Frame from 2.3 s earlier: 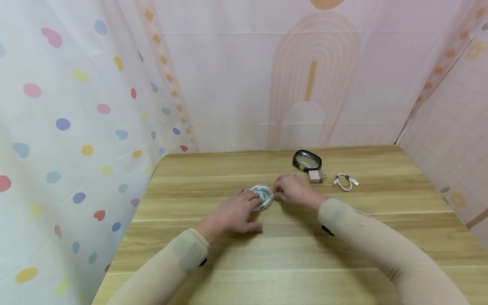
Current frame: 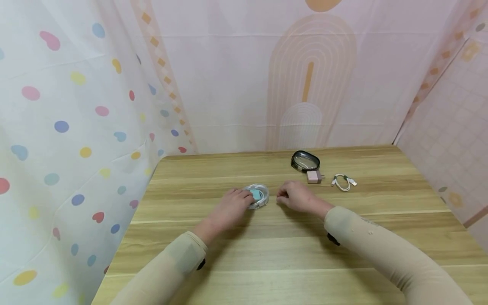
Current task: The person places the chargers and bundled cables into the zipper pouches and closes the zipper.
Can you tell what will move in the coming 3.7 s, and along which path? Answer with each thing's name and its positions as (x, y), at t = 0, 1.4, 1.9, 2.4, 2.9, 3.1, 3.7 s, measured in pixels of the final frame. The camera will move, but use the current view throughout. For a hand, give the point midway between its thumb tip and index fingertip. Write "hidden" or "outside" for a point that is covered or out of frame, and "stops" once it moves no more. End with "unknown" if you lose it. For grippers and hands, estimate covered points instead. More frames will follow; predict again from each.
white-rimmed clear zipper pouch with blue charger: (255, 197) (250, 188) (248, 182) (236, 176) stops
left hand: (240, 204) (238, 195) (235, 189) (225, 182) (226, 183) (231, 185) (257, 181)
right hand: (266, 199) (270, 208) stops

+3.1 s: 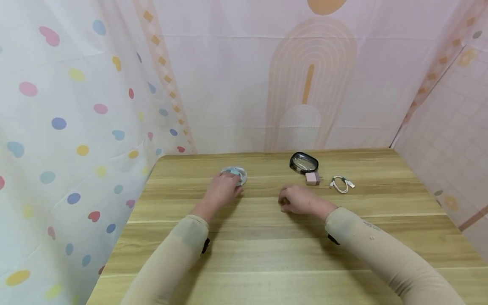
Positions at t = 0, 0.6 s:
left hand: (230, 186) (256, 181)

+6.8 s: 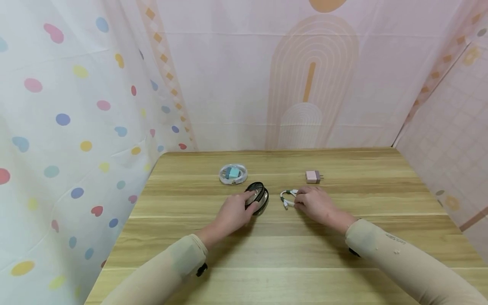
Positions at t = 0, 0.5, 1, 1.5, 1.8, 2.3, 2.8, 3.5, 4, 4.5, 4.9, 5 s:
coiled white cable: (290, 198) (284, 195) (270, 196) (263, 198) (263, 199) (262, 198) (261, 198) (260, 198) (262, 199) stops
left hand: (246, 196) (247, 196) (248, 196) (249, 197) (248, 198) (250, 198) (250, 198) (251, 197) (251, 198) (252, 201) stops
right hand: (283, 204) (279, 196) (263, 199) (254, 203) (256, 203) (255, 206) (256, 208) (254, 211) (257, 210) (277, 196) (300, 176) (301, 175)

